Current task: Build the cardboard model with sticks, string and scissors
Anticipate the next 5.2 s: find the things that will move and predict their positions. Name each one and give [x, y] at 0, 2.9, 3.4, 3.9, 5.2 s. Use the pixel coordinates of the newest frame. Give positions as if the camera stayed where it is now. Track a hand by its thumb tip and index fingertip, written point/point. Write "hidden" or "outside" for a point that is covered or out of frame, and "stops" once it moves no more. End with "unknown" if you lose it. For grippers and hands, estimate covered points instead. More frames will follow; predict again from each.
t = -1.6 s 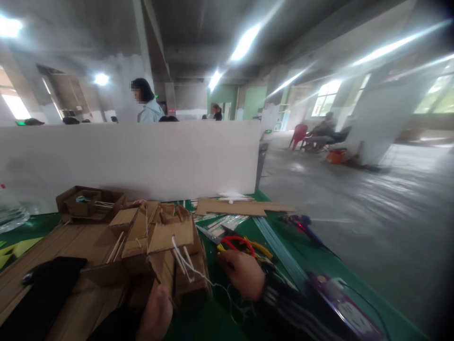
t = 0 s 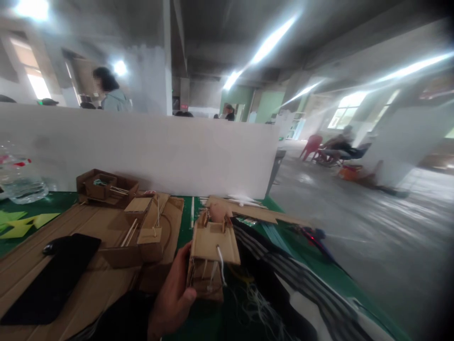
cardboard tower model: [210, 258] [204, 203] stops
long notched cardboard strip: [252, 213] [213, 245] [190, 203] [193, 213] [198, 222]
white string: [255, 305] [255, 305] [255, 305] [255, 305] [287, 340]
left hand: [193, 287]/[190, 244] [200, 288]/[198, 275] [162, 263]/[163, 253] [164, 269]/[162, 257] [172, 278]/[170, 262]

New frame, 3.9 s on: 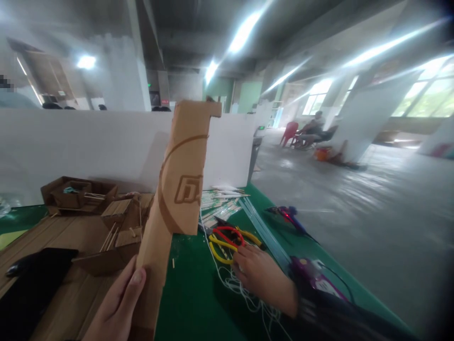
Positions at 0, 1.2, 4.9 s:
long notched cardboard strip: [174, 208] [180, 216] hidden
white string: [248, 294] [257, 305] [240, 271]
left hand: [140, 266]/[141, 255] [149, 273]/[150, 259] [182, 283]/[187, 290]
right hand: [235, 261]/[236, 266] [239, 265]/[243, 271] [195, 264]/[193, 293]

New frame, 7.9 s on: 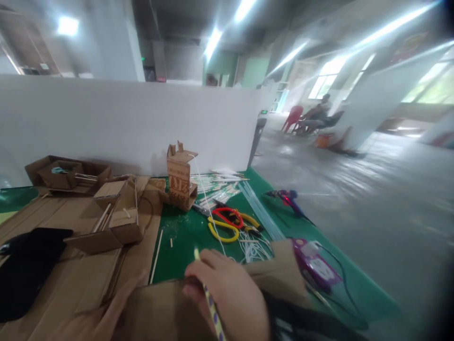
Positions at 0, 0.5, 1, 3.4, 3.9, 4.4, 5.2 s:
long notched cardboard strip: [188, 303] hidden hidden [264, 275] [273, 308] [269, 299] [271, 294]
yellow patterned pencil: [211, 303] [292, 261] [263, 237] hidden hidden hidden [237, 283]
right hand: [190, 284]/[188, 281] [234, 241]/[230, 268] [224, 225]/[222, 259] unknown

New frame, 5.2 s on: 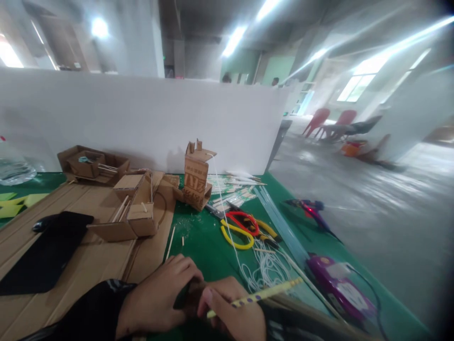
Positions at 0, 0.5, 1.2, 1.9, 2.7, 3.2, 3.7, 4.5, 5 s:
long notched cardboard strip: [294, 317] [286, 322] [277, 310] [281, 305] [283, 304] [283, 303] [282, 302] stops
yellow patterned pencil: [255, 297] [263, 296] [256, 289] [249, 282] [254, 299] [251, 295] stops
left hand: [196, 312]/[202, 289] [194, 310]/[196, 281] [189, 323]/[195, 281] [189, 325]/[195, 281] [188, 323]/[195, 283] [190, 324]/[195, 282] [190, 324]/[195, 281] [193, 321]/[194, 281] [189, 289]/[193, 284]
right hand: [204, 287]/[202, 320] [210, 276]/[211, 302] [214, 260]/[207, 279] [209, 268]/[213, 303] [209, 270]/[206, 293] [210, 272]/[205, 284] [210, 274]/[207, 277] [205, 271]/[212, 289] [209, 267]/[203, 288]

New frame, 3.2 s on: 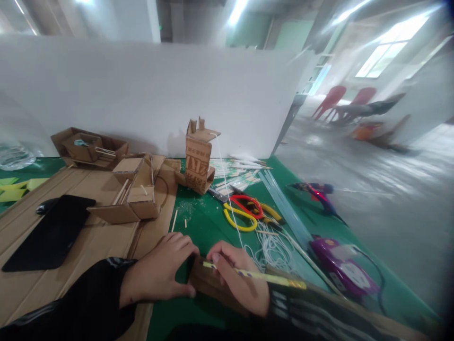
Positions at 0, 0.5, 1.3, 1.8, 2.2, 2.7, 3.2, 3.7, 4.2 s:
long notched cardboard strip: [287, 282] [287, 281] [284, 282] [284, 282] [228, 321] [228, 321] [237, 319] [243, 321] [239, 321]
yellow patterned pencil: [255, 275] [256, 277] [252, 273] [255, 275] [278, 294] [249, 258] [269, 272] [288, 279] [303, 272]
left hand: [195, 298]/[199, 262] [194, 299]/[199, 261] [197, 296]/[198, 261] [193, 268]/[197, 263] [197, 259]/[196, 264] [199, 255]/[199, 254] [198, 257]/[196, 259] [198, 263]/[198, 264] [197, 263]/[196, 265]
right hand: [214, 253]/[209, 264] [214, 254]/[211, 257] [209, 251]/[216, 268] [213, 248]/[207, 267] [218, 255]/[217, 278] [202, 246]/[205, 285] [212, 244]/[223, 269] [269, 232]/[263, 233] [274, 231]/[276, 231]

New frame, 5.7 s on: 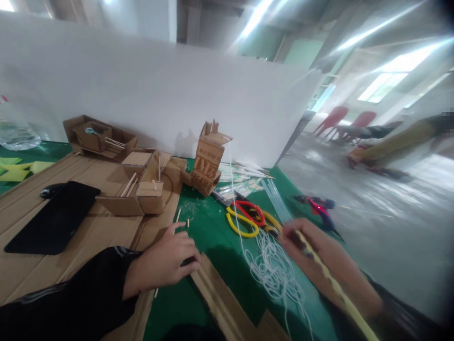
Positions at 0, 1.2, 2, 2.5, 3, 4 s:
yellow patterned pencil: [333, 284] [254, 298] [247, 244] stops
left hand: [199, 263]/[198, 267] [207, 249]/[210, 253] [204, 248]/[207, 256] [203, 251]/[209, 260] [202, 251]/[210, 258] [201, 255]/[205, 258]
right hand: [277, 239]/[281, 240] [210, 255]/[209, 256] [209, 237]/[218, 253] [208, 240]/[216, 255] stops

